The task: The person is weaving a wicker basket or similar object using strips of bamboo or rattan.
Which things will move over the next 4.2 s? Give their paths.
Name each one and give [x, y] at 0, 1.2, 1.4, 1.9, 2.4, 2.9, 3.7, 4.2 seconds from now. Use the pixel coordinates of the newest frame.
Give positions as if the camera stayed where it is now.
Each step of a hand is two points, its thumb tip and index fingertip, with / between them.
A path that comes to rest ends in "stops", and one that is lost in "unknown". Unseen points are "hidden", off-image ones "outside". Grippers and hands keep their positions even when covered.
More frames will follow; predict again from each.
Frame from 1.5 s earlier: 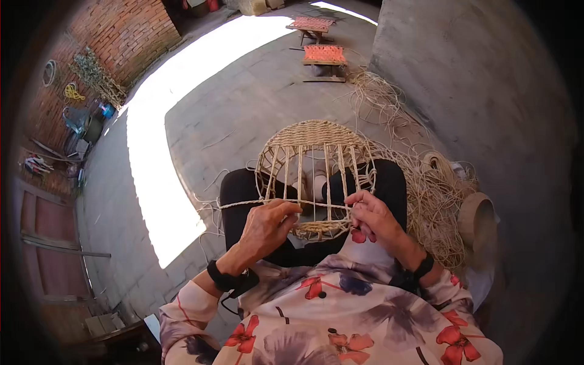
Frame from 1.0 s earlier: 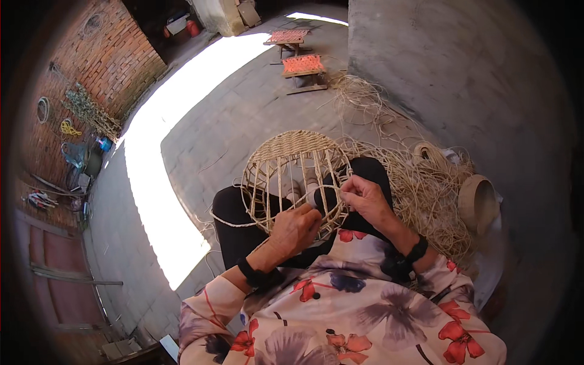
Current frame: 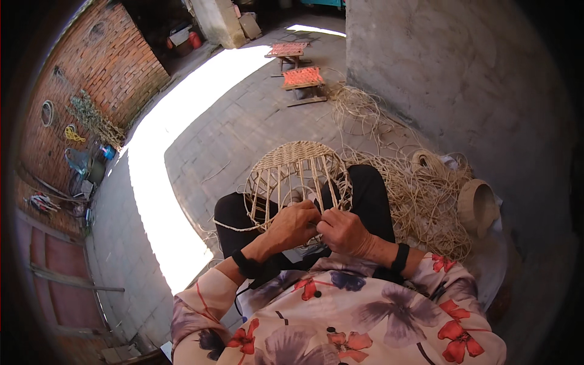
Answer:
long tan weaving strand: [318, 215] [331, 224] [341, 210] [387, 212] [352, 220] [345, 222] [337, 222] [324, 212]
right hand: [324, 230]/[326, 228] [339, 227]/[338, 216] [331, 218]/[338, 216] [436, 170]/[436, 184] [360, 220]/[368, 218] [353, 220]/[353, 213] [345, 236]/[346, 224] [323, 205]/[327, 202]

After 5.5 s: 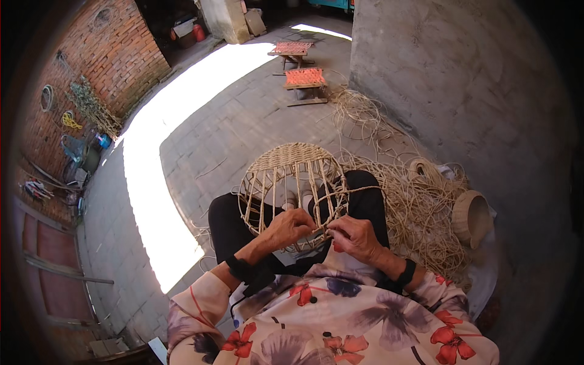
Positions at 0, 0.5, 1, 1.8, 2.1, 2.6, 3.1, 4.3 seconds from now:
long tan weaving strand: [336, 210] [339, 210] [337, 208] [337, 208] [335, 209] [337, 207] [338, 200] [334, 197]
left hand: [310, 233]/[311, 231] [311, 240]/[304, 231] [315, 238]/[312, 228] [307, 229]/[309, 222] [297, 227]/[307, 220] [306, 237]/[312, 226] [309, 237]/[307, 231] [309, 234]/[307, 226]
right hand: [332, 233]/[330, 228] [328, 233]/[330, 227] [325, 234]/[330, 226] [325, 232]/[324, 229] [324, 232]/[325, 228] [321, 229]/[324, 224] [321, 227]/[323, 224] [325, 244]/[317, 228]

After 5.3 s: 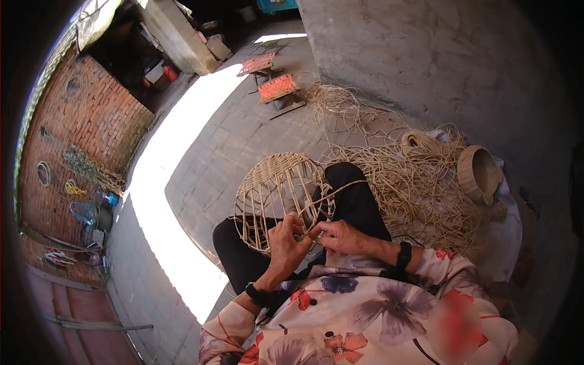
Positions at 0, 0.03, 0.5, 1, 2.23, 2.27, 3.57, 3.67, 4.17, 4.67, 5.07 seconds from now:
partly woven wicker basket: [284, 199] [284, 199] [284, 198] [282, 200] [278, 203] [278, 204] [280, 205] [279, 205] [275, 207] [275, 207] [280, 205]
long tan weaving strand: [328, 196] [328, 196] [329, 195] [326, 195] [346, 204] [357, 192] [317, 198] [314, 201] [323, 197] [324, 242] [332, 235]
left hand: [304, 236]/[298, 225] [304, 236]/[298, 225] [310, 237]/[301, 223] [310, 238]/[304, 229] [311, 232]/[307, 229] [310, 232]/[306, 229] [291, 229]/[288, 228] [288, 227]/[286, 226] [291, 230]/[286, 228] [308, 248]/[308, 243] [307, 235]/[307, 225]
right hand: [319, 242]/[312, 237] [319, 242]/[312, 237] [315, 239]/[318, 234] [315, 241]/[313, 236] [376, 174]/[380, 191] [400, 142]/[401, 167] [333, 200]/[334, 189] [330, 221]/[337, 214] [399, 151]/[395, 139] [308, 235]/[321, 243] [330, 231]/[328, 230]

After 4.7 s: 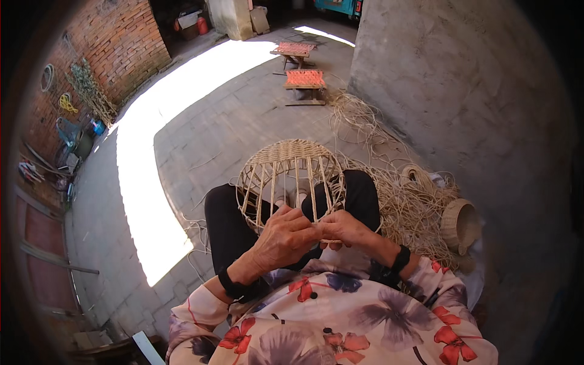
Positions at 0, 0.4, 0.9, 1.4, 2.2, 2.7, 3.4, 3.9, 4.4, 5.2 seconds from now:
long tan weaving strand: [328, 239] [333, 235] [321, 228] [322, 229] [320, 229] [346, 227] [340, 204] [433, 168] [337, 186] [327, 186]
left hand: [314, 240]/[318, 236] [310, 227]/[312, 218] [311, 227]/[315, 219] [311, 226]/[316, 219] [308, 231]/[315, 220] [310, 228]/[310, 224] [311, 226]/[310, 219] [310, 215]/[306, 212] [304, 206]/[300, 203] [304, 200]/[302, 189]
right hand: [313, 228]/[320, 240] [332, 230]/[330, 229] [327, 233]/[325, 231] [332, 240]/[324, 230] [320, 228]/[324, 226] [382, 239]/[375, 228] [328, 229]/[326, 222] [520, 118]/[519, 120] [345, 228]/[350, 215] [314, 234]/[311, 224]

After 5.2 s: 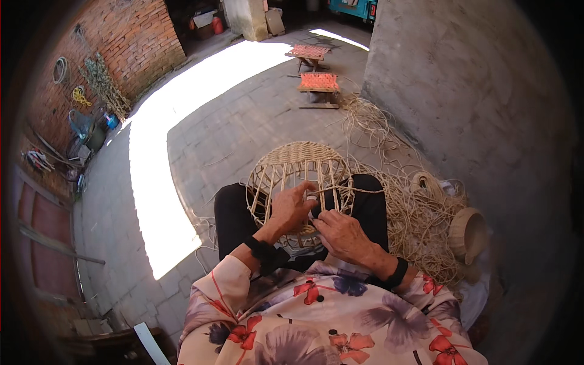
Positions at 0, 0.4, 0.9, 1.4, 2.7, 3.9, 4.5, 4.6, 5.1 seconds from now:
long tan weaving strand: [336, 189] [329, 195] [327, 200] [297, 216] [269, 222] [212, 237] [243, 224] [207, 223] [224, 245]
left hand: [313, 202]/[311, 190] [286, 207]/[283, 201] [290, 211]/[285, 210] [265, 229]/[261, 227] [243, 227]/[248, 219] [148, 251]/[145, 254] [214, 227]/[210, 229] [157, 236]/[156, 239] [273, 240]/[270, 234]
right hand: [320, 235]/[318, 225] [317, 233]/[315, 225] [329, 234]/[326, 220] [308, 236]/[300, 228] [301, 243]/[291, 232] stops

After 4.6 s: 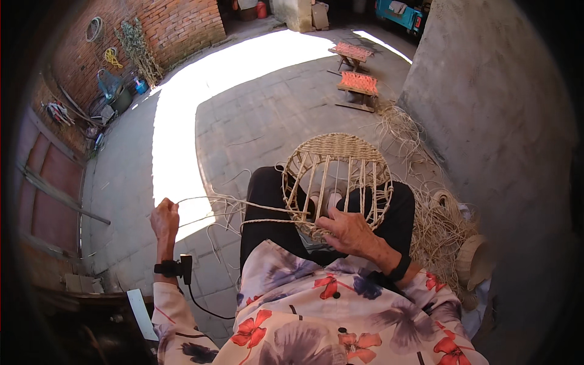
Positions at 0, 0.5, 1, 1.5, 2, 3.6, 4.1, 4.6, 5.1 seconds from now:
long tan weaving strand: [233, 201] [248, 227] [248, 226] [247, 237] [250, 239] [206, 191] [291, 219] [222, 179] [272, 270]
left hand: [175, 205]/[173, 208] [300, 230]/[297, 223] [295, 232]/[292, 233] [294, 240]/[288, 240] [304, 229]/[296, 228] [117, 147]/[112, 146] [281, 212]/[285, 207] [152, 168]/[152, 170] [275, 210]/[280, 203]
right hand: [328, 236]/[321, 225] [328, 236]/[321, 224] [311, 232]/[313, 221] [308, 227]/[311, 221] [311, 215]/[306, 200] [306, 224]/[302, 218] [309, 228]/[307, 223] [305, 216]/[309, 214] [290, 256]/[289, 255]

